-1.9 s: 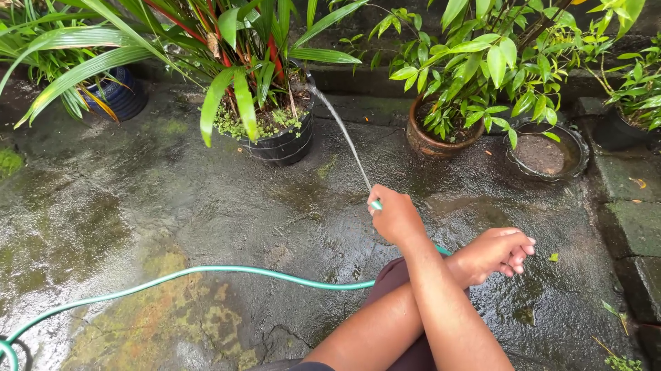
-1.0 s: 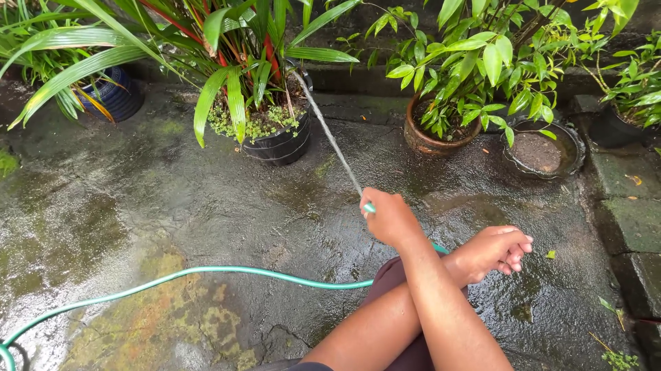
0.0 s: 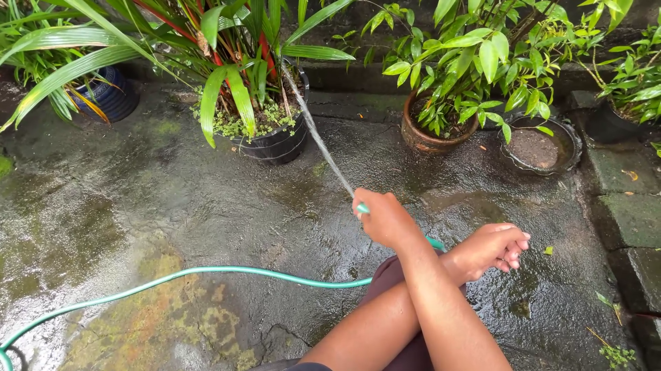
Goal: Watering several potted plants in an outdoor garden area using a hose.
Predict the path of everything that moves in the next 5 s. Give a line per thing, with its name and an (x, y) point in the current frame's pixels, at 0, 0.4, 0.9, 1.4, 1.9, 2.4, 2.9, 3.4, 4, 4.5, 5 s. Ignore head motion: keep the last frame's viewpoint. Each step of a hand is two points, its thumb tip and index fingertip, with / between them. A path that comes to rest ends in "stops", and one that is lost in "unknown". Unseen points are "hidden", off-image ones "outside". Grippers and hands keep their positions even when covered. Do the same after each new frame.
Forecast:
green garden hose: (364, 208) (361, 209) (357, 210) (360, 207) (361, 207) (354, 201) (347, 212) (317, 232) (325, 230) (328, 237) (327, 236)
left hand: (526, 241)/(526, 247) (526, 241)/(526, 247) (526, 241)/(525, 248) (526, 241)/(524, 248) (524, 240)/(525, 248) (504, 272)/(503, 261) (354, 224)/(354, 218) (324, 232)/(303, 217) (331, 230)/(320, 218) (332, 238)/(337, 231) (333, 238)/(335, 232)
right hand: (364, 214)/(360, 215) (360, 213)/(356, 215) (355, 213)/(350, 212) (358, 213)/(352, 211) (359, 211)/(355, 210) (355, 204)/(348, 205) (343, 214)/(342, 222) (316, 237)/(310, 234) (323, 231)/(332, 236) (329, 243)/(326, 246) (323, 235)/(326, 246)

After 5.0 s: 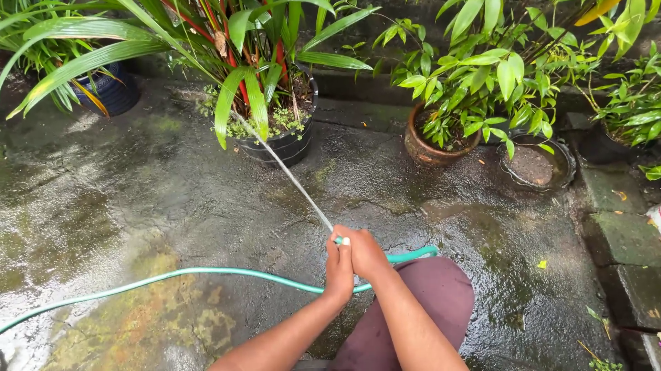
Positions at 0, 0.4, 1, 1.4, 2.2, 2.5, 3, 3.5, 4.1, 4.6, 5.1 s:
left hand: (345, 242)/(345, 236) (349, 236)/(335, 230) (350, 232)/(340, 233) (347, 237)/(349, 229) (350, 235)/(360, 239) (348, 237)/(354, 239) (347, 239)/(338, 231) (348, 241)/(344, 235) (346, 241)/(348, 238) stops

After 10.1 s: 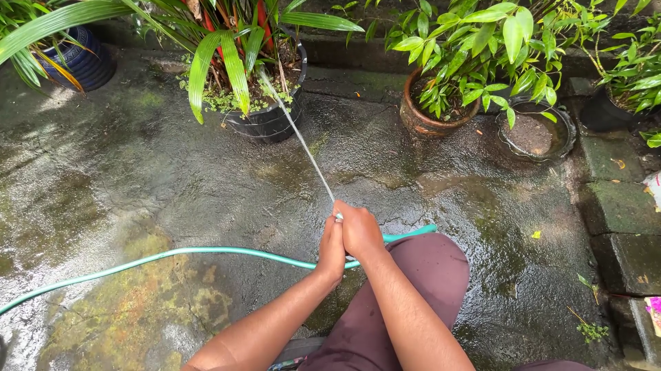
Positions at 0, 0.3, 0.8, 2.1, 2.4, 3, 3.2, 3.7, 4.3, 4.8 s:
left hand: (341, 218)/(348, 217) (341, 218)/(348, 216) (340, 218)/(347, 217) (340, 217)/(348, 215) (341, 217)/(349, 215) (339, 220)/(347, 222) (338, 222)/(341, 220) (340, 221)/(332, 217) (338, 223)/(343, 223) (341, 220)/(348, 225)

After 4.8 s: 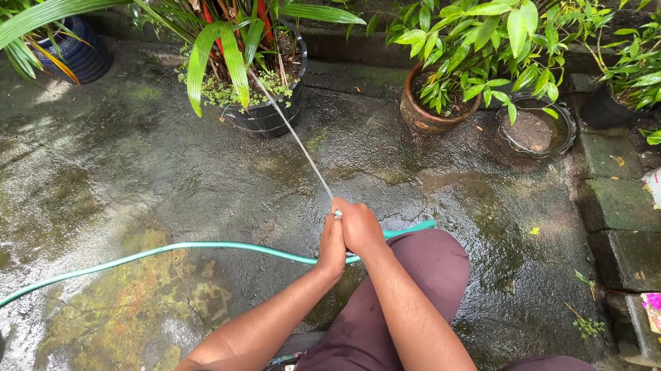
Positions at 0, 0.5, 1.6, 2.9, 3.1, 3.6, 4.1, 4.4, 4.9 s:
green garden hose: (338, 214) (338, 213) (337, 214) (339, 212) (339, 212) (337, 213) (368, 199) (476, 200) (608, 336)
left hand: (340, 216)/(347, 220) (339, 215)/(347, 219) (337, 216)/(345, 224) (339, 214)/(347, 217) (340, 213)/(348, 214) (339, 215)/(347, 218) (363, 220)/(360, 214) (389, 259)/(390, 255) (484, 283)/(488, 275)
right hand: (337, 222)/(338, 222) (338, 220)/(339, 221) (336, 221)/(336, 222) (338, 219)/(339, 220) (338, 220)/(340, 220) (336, 221)/(337, 222) (368, 202)/(368, 200) (465, 199)/(465, 199) (588, 325)/(594, 332)

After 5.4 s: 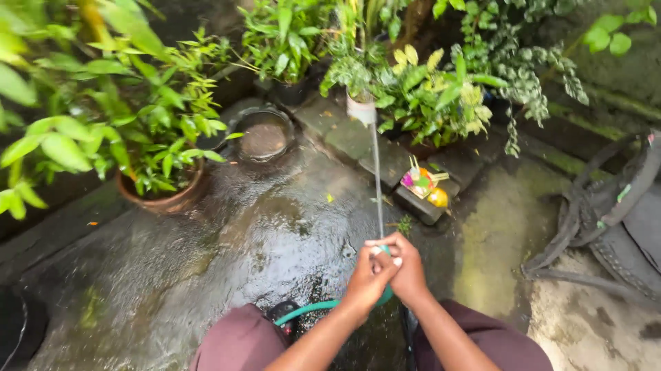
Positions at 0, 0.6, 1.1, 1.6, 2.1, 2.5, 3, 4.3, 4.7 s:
green garden hose: (383, 249) (360, 260) (379, 250) (378, 253) (373, 254) (382, 256) (378, 247) (400, 256) (399, 266)
left hand: (398, 260)/(387, 249) (369, 263)/(380, 265) (386, 249)/(388, 253) (388, 250)/(392, 253) (390, 258)/(395, 261) (394, 257)/(400, 260) (390, 249)/(398, 251) (401, 257)/(403, 270) (399, 265)/(400, 280)
right hand: (371, 251)/(370, 250) (358, 254)/(360, 253) (364, 251)/(366, 249) (368, 252)/(367, 253) (364, 256)/(365, 254) (372, 257)/(373, 256) (368, 257)/(379, 241) (400, 250)/(392, 263) (401, 262)/(394, 272)

